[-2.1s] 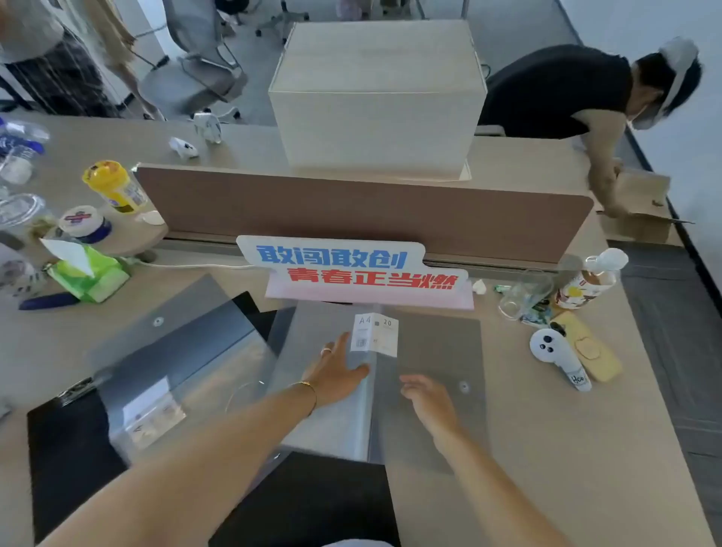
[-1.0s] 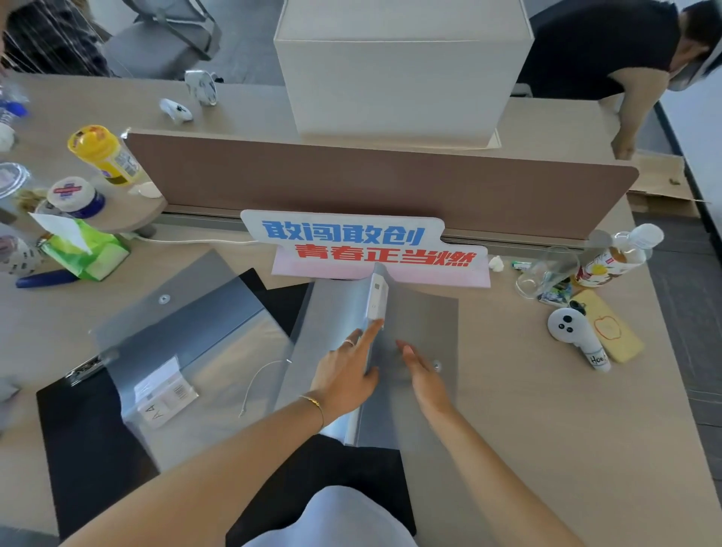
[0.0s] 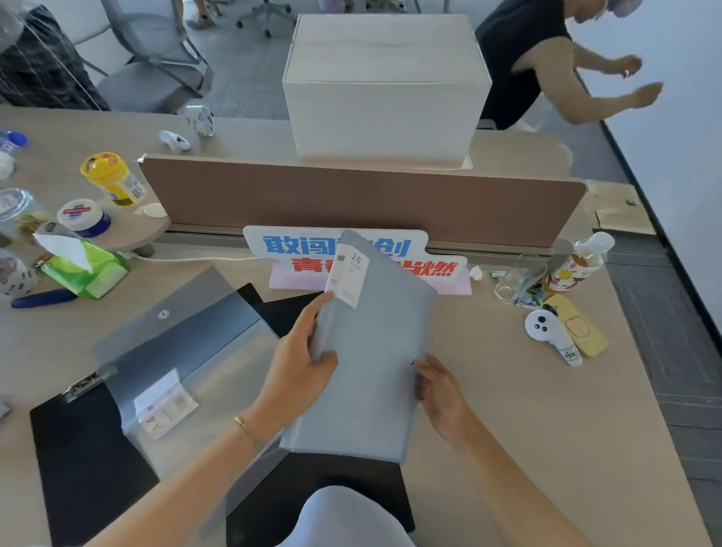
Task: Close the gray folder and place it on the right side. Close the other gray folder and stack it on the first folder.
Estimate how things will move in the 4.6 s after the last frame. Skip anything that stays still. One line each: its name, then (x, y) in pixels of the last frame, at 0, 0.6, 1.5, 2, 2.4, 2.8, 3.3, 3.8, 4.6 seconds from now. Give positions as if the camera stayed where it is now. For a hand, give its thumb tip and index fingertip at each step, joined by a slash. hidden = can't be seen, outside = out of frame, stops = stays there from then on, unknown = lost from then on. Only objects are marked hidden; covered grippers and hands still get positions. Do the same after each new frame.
translucent gray folder: (363, 352) (420, 367) (436, 376) (442, 366) (454, 355) stops
translucent gray folder: (192, 378) (192, 378) (192, 378) (192, 378) (192, 378) (205, 386) (202, 375) (201, 382) (179, 369)
left hand: (335, 356)/(333, 298) (384, 374)/(384, 334) (411, 384)/(408, 342) (351, 384)/(343, 342) (229, 426)/(217, 386) (147, 429)/(141, 408) (144, 421)/(126, 390) (149, 395)/(126, 362) (196, 368)/(148, 345)
right hand: (410, 368)/(411, 362) (461, 385)/(479, 333) (484, 393)/(481, 359) (408, 369)/(410, 335) (327, 363)/(315, 339) (268, 341)/(260, 315) (267, 346)/(256, 305) (254, 336)/(259, 313) (204, 416)/(217, 383)

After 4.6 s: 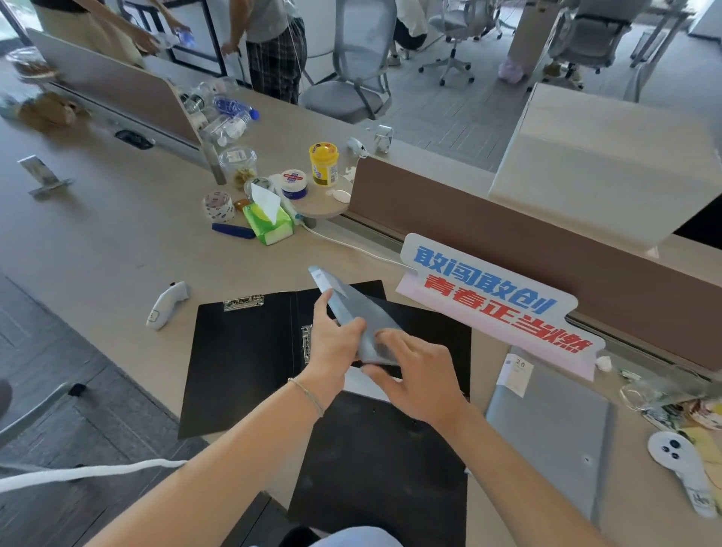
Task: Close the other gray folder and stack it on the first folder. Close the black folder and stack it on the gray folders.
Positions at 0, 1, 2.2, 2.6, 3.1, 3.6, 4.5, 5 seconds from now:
translucent gray folder: (359, 318) (439, 363) (556, 437) (547, 435) (554, 435) (572, 434) (556, 428) (556, 428)
black folder with labeled spine: (389, 440) (389, 440) (389, 440) (389, 440) (389, 440) (389, 440) (401, 388) (394, 382)
left hand: (362, 324)/(331, 292) (403, 363)/(389, 320) (517, 427)/(518, 383) (512, 426)/(513, 383) (515, 427)/(514, 381) (521, 392)/(522, 361) (342, 367)/(336, 344) (339, 363)/(333, 335)
right hand: (367, 362)/(378, 343) (480, 370)/(502, 343) (609, 477)/(606, 447) (592, 471)/(604, 453) (595, 462)/(607, 439) (594, 441)/(612, 407) (466, 404)/(473, 374) (455, 406)/(458, 379)

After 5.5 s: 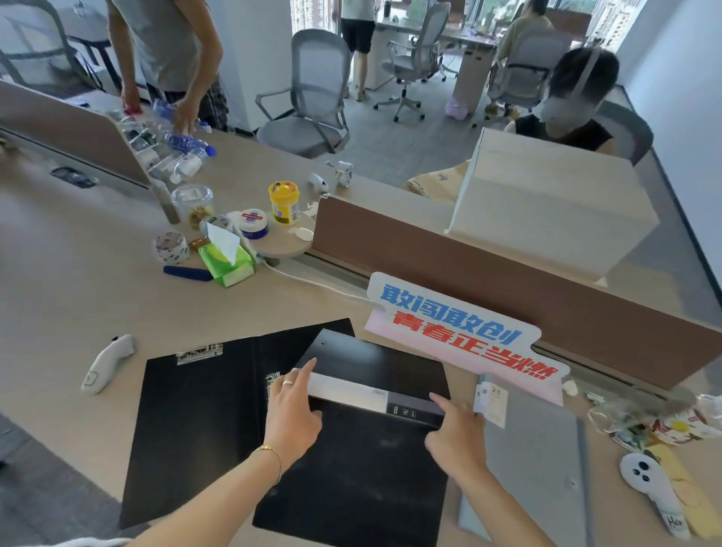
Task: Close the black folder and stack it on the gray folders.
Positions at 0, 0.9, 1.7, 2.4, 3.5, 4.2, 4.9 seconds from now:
black folder with labeled spine: (367, 417) (308, 389) (313, 398) (412, 422) (523, 479) (522, 483) (536, 479)
left hand: (317, 412)/(309, 358) (329, 371)/(281, 340) (251, 416)/(246, 358) (357, 407)/(355, 359) (489, 445)/(488, 408) (516, 450)/(499, 406) (490, 423)/(489, 385)
right hand: (429, 433)/(432, 391) (354, 412)/(361, 405) (349, 390)/(355, 363) (457, 417)/(476, 379) (594, 497)/(609, 475) (590, 500)/(593, 475) (568, 459)/(576, 426)

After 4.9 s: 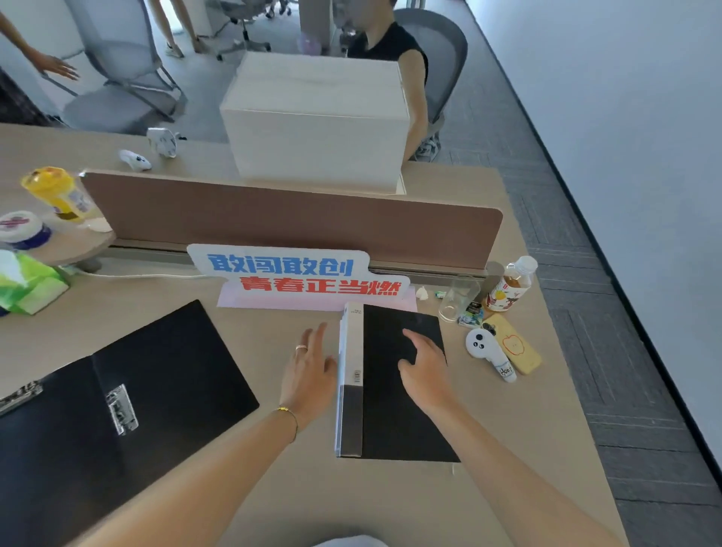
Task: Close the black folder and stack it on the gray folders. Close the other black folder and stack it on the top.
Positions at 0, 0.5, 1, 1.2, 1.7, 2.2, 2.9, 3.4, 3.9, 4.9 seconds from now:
black folder with labeled spine: (393, 383) (378, 365) stops
black folder with metal clips: (107, 423) (107, 423) (107, 423) (107, 423) (120, 425) (120, 424) (77, 433) (131, 398) (148, 409) (154, 403)
left hand: (332, 354)/(325, 320) (199, 388)/(187, 353) (69, 452)/(55, 420) (42, 468)/(31, 439) outside outside outside (84, 384)/(57, 361) (169, 396)/(140, 375) (85, 411)/(80, 379)
right hand: (400, 359)/(404, 328) (281, 363)/(276, 329) (162, 398)/(150, 371) (132, 414)/(123, 387) (122, 434)/(119, 401) (119, 438)/(118, 402) (87, 448)/(92, 413) (177, 383)/(173, 355) (213, 380)/(205, 355) (194, 410)/(199, 376)

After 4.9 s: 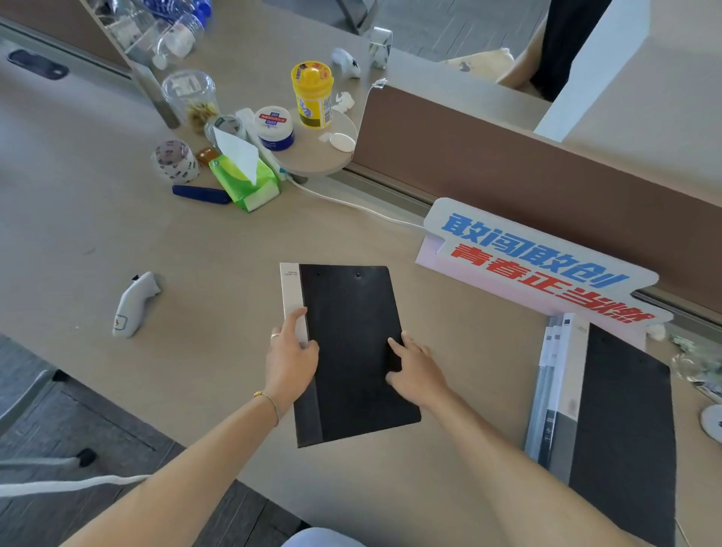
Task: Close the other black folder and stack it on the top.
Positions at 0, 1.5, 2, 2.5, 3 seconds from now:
black folder with metal clips: (347, 350) (629, 444) (639, 447) (627, 445) (624, 439)
left hand: (308, 344)/(307, 311) (577, 396)/(583, 356) (596, 409)/(591, 367) (583, 409)/(561, 369) (579, 404)/(555, 366)
right hand: (392, 377)/(393, 341) (693, 453)/(709, 419) (683, 450)/(698, 429) (673, 452)/(678, 429) (661, 444)/(674, 417)

